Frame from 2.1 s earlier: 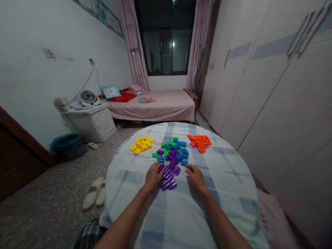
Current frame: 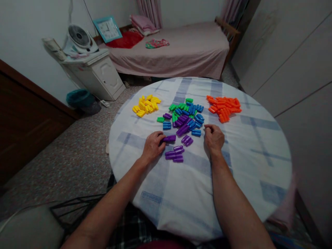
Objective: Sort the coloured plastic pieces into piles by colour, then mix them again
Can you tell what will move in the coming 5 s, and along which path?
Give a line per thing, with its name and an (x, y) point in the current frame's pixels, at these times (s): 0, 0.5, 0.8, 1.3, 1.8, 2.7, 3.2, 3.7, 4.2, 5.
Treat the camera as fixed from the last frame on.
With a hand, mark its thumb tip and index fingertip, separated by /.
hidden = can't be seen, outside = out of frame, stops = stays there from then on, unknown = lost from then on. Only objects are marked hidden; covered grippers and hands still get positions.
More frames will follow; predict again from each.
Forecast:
purple plastic piece: (148, 133) (141, 130) stops
purple plastic piece: (170, 138) (166, 142) (163, 137) (163, 138) (163, 138) hidden hidden hidden hidden hidden
bunch of purple plastic pieces: (175, 154) (175, 154) (175, 154) (176, 149) (181, 147) (162, 137) (155, 137) stops
purple plastic piece: (187, 140) (187, 140) (187, 140) (187, 140) (187, 140) (187, 140) (187, 140) (190, 136) (167, 139) (163, 146)
left hand: (165, 142)/(167, 137) (163, 147)/(167, 139) (161, 142)/(166, 133) (169, 152)/(174, 145) (184, 153)/(183, 139) (160, 137)/(157, 129) (187, 142)/(191, 129) (190, 139)/(191, 133) (164, 143)/(165, 135) (163, 143)/(167, 139)

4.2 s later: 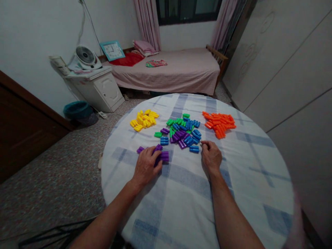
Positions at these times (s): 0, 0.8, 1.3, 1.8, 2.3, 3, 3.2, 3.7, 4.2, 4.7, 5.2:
purple plastic piece: (164, 157) (160, 164) (160, 164) (160, 164) (160, 164) (160, 164) (160, 164) (160, 164) (160, 164) (160, 164) hidden
blue plastic piece: (164, 140) (164, 140) (164, 140) (167, 139) (178, 127) hidden hidden hidden hidden hidden hidden
purple plastic piece: (164, 131) (164, 131) (164, 131) (164, 131) (167, 130) (170, 130) (180, 137) (162, 134) (144, 139) (149, 145) hidden
left hand: (161, 160)/(162, 152) (160, 160)/(165, 156) (168, 163)/(168, 162) (166, 143)/(167, 139) (173, 130)/(176, 123) (172, 133)/(173, 130) (180, 141)/(184, 135) (164, 134)/(167, 129) (145, 139)/(146, 136) (149, 136)/(151, 136) (178, 141)/(177, 140)

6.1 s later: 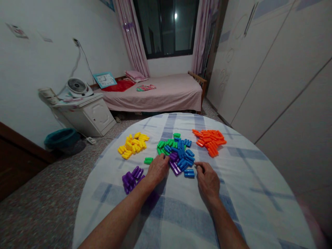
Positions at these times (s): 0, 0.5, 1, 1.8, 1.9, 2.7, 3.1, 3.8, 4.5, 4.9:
bunch of purple plastic pieces: (134, 181) (134, 181) (134, 181) (134, 181) (134, 181) (134, 181) (134, 181) (134, 181) (137, 190) (136, 187)
purple plastic piece: (175, 168) (175, 168) (176, 169) (146, 174) (141, 176) hidden hidden hidden hidden hidden
purple plastic piece: (173, 157) (173, 157) (173, 157) (173, 157) (173, 157) (177, 157) (178, 159) (181, 158) (123, 188) hidden
left hand: (166, 163)/(168, 162) (164, 160)/(167, 157) (169, 170)/(173, 168) (143, 177)/(149, 171) (140, 182)/(146, 174) (176, 162)/(179, 154) (176, 162)/(181, 156) (179, 159)/(179, 158) (124, 192)/(123, 178) (116, 188)/(115, 179)

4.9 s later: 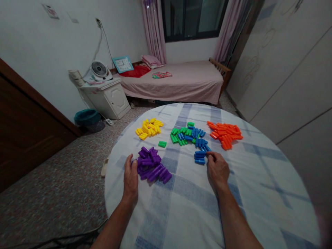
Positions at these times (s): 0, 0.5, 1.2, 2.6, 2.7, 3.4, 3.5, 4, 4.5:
bunch of blue plastic pieces: (203, 146) (203, 146) (203, 146) (200, 143) (200, 144) (200, 150) (200, 150) (198, 153) (200, 155)
left hand: (136, 160)/(134, 154) (183, 172)/(185, 160) (191, 145)/(194, 142) (191, 144)/(194, 142) (191, 144)/(195, 142) (199, 151)/(200, 145) (196, 149)/(197, 144) (193, 148)/(195, 143) (193, 148)/(195, 143)
right hand: (211, 156)/(207, 153) (211, 156)/(207, 154) (211, 156)/(207, 155) (205, 140)/(200, 137) (206, 140)/(200, 138) (205, 140)/(199, 141) (205, 139)/(199, 140) (198, 146)/(196, 144) (205, 143)/(203, 145)

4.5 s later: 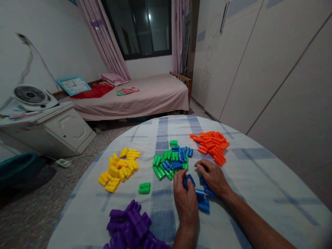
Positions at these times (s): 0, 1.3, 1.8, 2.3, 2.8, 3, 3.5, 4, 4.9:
bunch of blue plastic pieces: (198, 187) (183, 180) stops
blue plastic piece: (204, 206) (188, 195) (180, 199) stops
blue plastic piece: (188, 152) (188, 152) (188, 152) (186, 152) (188, 158) (187, 167) hidden hidden hidden
left hand: (187, 179)/(187, 171) (214, 199)/(220, 198) (214, 198)/(220, 201) (210, 196)/(215, 197) (211, 196)/(214, 198) (212, 198)/(215, 200) (211, 196)/(215, 199) (210, 196)/(214, 199) (210, 199)/(214, 199)
right hand: (198, 166)/(195, 168) (208, 156)/(199, 159) (206, 157)/(198, 161) (189, 154)/(186, 149) (184, 160)/(184, 156) (184, 158)/(183, 158) (179, 154)/(178, 156) (177, 148)/(175, 142) (173, 143)/(172, 138)

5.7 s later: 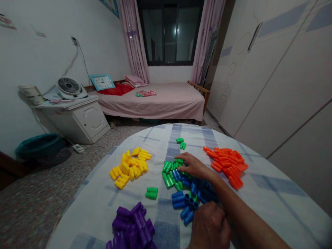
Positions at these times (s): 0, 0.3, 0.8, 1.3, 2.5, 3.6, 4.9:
green plastic piece: (178, 163) (181, 162) (179, 159) (177, 154) stops
green plastic piece: (167, 167) (167, 167) (167, 167) (167, 167) (182, 147) stops
green plastic piece: hidden hidden hidden hidden (191, 173) (194, 173) (183, 169)
left hand: (222, 223)/(225, 224) (222, 225)/(226, 223) (222, 222)/(224, 224) (222, 225)/(225, 220) (231, 226)/(232, 224) (224, 223)/(228, 227) (223, 224)/(227, 225)
right hand: (180, 169)/(175, 159) (182, 168)/(180, 160) (183, 161)/(180, 157) (180, 151)/(177, 145) (182, 150)/(181, 145) (194, 169)/(195, 171) (190, 175)/(179, 165)

